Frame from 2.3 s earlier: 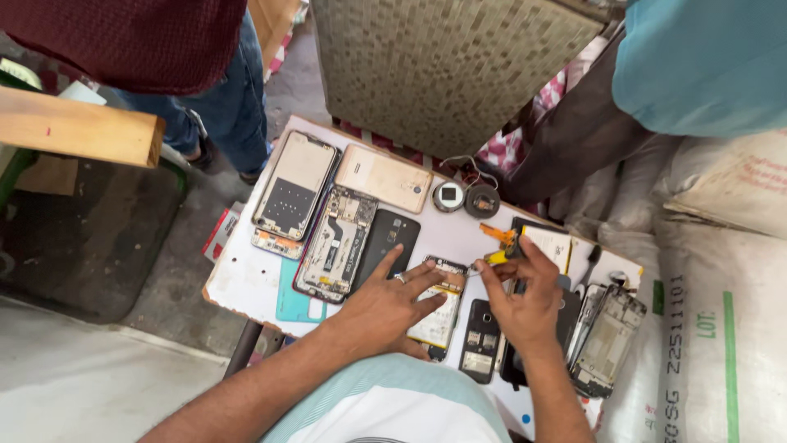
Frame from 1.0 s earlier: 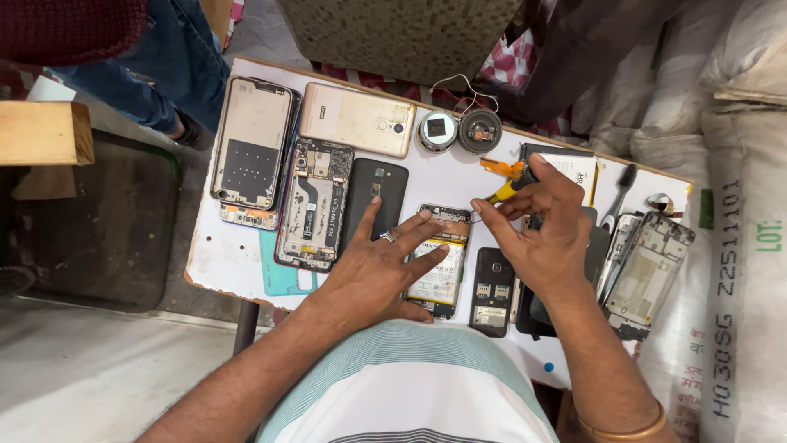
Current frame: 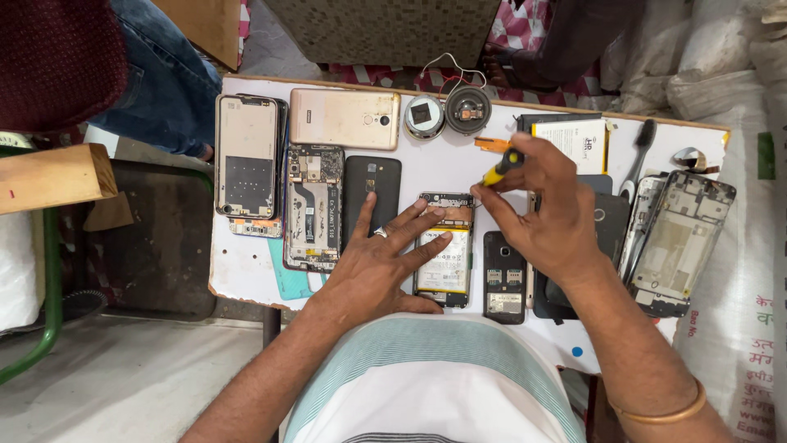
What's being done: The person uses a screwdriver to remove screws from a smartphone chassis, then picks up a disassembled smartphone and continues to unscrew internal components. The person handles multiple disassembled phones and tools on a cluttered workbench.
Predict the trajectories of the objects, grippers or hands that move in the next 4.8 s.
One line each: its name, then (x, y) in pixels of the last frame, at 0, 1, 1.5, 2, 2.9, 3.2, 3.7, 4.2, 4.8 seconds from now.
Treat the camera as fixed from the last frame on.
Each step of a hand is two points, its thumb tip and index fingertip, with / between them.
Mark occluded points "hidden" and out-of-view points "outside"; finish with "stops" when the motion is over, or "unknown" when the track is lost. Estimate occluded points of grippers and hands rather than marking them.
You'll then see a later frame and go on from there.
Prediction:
yellow and black screwdriver: (498, 172) (487, 171) (484, 173) (488, 172) (489, 168) (489, 170) (539, 155) (507, 158) (502, 161)
right hand: (478, 192)/(522, 135) (473, 196)/(509, 146) (469, 197)/(504, 147) (469, 194)/(514, 140) (471, 192)/(509, 143) (467, 192)/(508, 136) (512, 177)/(579, 125) (485, 181)/(541, 131) (482, 182)/(538, 136)

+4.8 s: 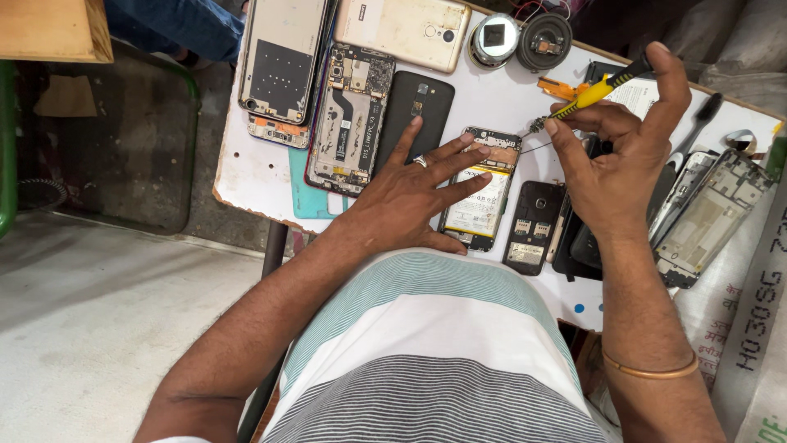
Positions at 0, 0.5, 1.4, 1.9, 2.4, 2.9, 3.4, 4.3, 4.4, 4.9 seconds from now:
yellow and black screwdriver: (593, 95) (584, 96) (590, 94) (601, 91) (594, 91) (592, 94) (592, 95) (576, 101) stops
right hand: (554, 121)/(654, 65) (549, 123)/(640, 71) (551, 120)/(643, 62) (565, 117)/(663, 60) (556, 115)/(648, 60) (555, 118)/(644, 64) (556, 117)/(645, 66) (541, 129)/(613, 75) (539, 126)/(620, 73) (536, 130)/(611, 75)

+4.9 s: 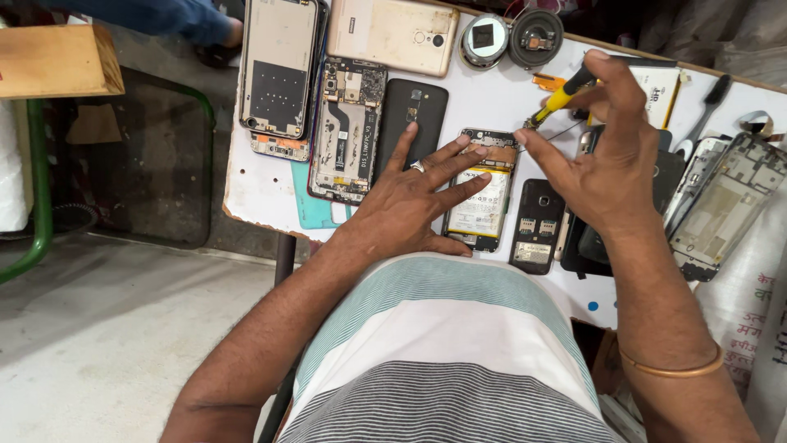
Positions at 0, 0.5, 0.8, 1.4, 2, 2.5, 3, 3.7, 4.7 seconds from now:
yellow and black screwdriver: (559, 98) (558, 96) (556, 95) (592, 84) (568, 94) (559, 99) (580, 92) (574, 91) (566, 95)
right hand: (527, 127)/(595, 67) (524, 122)/(595, 53) (535, 126)/(592, 61) (559, 112)/(646, 51) (537, 115)/(608, 60) (536, 125)/(595, 71) (547, 122)/(624, 62) (544, 116)/(617, 62) (545, 123)/(602, 64)

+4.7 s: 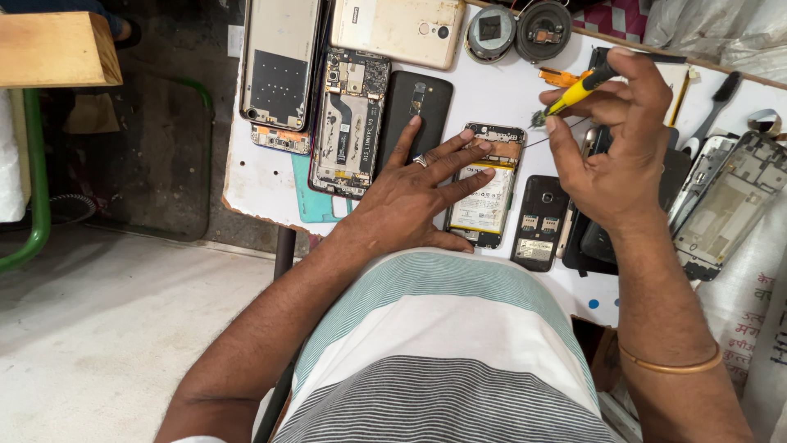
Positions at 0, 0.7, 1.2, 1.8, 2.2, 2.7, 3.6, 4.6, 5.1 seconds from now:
yellow and black screwdriver: (577, 92) (573, 95) (574, 97) (566, 101) (565, 104) (562, 106) (615, 86) (596, 129) (598, 132)
right hand: (553, 121)/(615, 61) (550, 120)/(617, 67) (550, 120)/(618, 68) (543, 126)/(604, 74) (540, 123)/(606, 82) (540, 128)/(600, 84) (566, 126)/(685, 62) (545, 165)/(671, 95) (547, 165)/(667, 101)

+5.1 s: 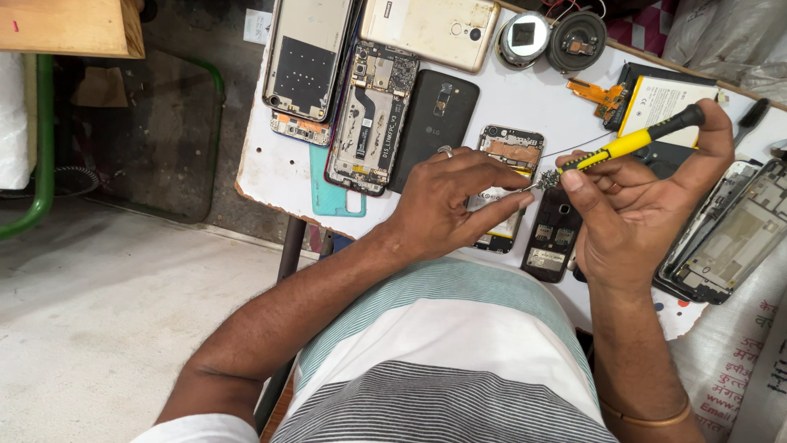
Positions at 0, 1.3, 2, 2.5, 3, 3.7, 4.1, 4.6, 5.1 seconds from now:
yellow and black screwdriver: (627, 144) (625, 127) (606, 135) (575, 146) (571, 150) (585, 148) (602, 145) (630, 139) (607, 143)
left hand: (525, 206)/(522, 186) (487, 212)/(491, 192) (488, 223)/(489, 194) (489, 223)/(490, 193) (487, 223)/(492, 189) (488, 222)/(490, 194) (483, 241)/(492, 196) (480, 251)/(495, 195) (477, 257)/(492, 196)
right hand: (573, 173)/(699, 119) (588, 153)/(688, 113) (575, 154)/(661, 121) (548, 159)/(619, 131) (552, 164)/(617, 132) (553, 162)/(631, 128) (575, 158)/(662, 130) (591, 156)/(689, 127) (573, 155)/(663, 124)

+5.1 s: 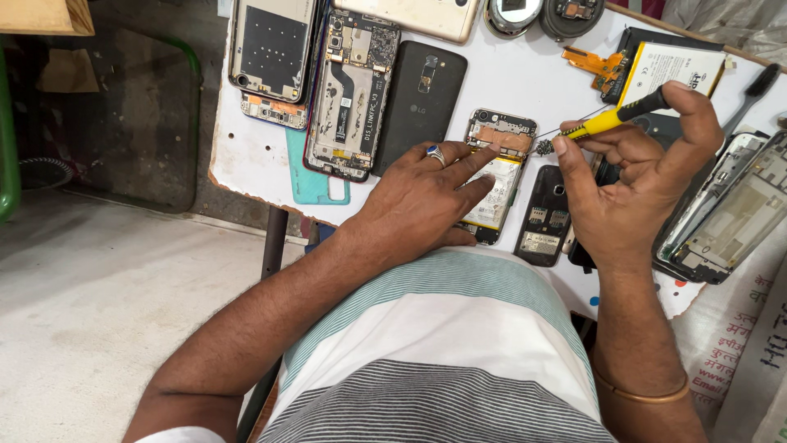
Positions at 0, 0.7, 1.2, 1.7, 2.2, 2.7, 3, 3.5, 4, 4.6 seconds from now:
yellow and black screwdriver: (603, 123) (568, 139) (578, 134) (560, 143) (575, 141) (575, 123) (583, 121) (576, 119) (625, 110) (590, 110)
right hand: (567, 137)/(664, 101) (541, 150)/(617, 119) (544, 156)/(629, 118) (539, 157)/(596, 133) (550, 157)/(628, 132) (553, 144)/(628, 103) (545, 139)/(634, 92) (542, 137)/(624, 96) (579, 143)/(680, 93) (554, 139)/(646, 91)

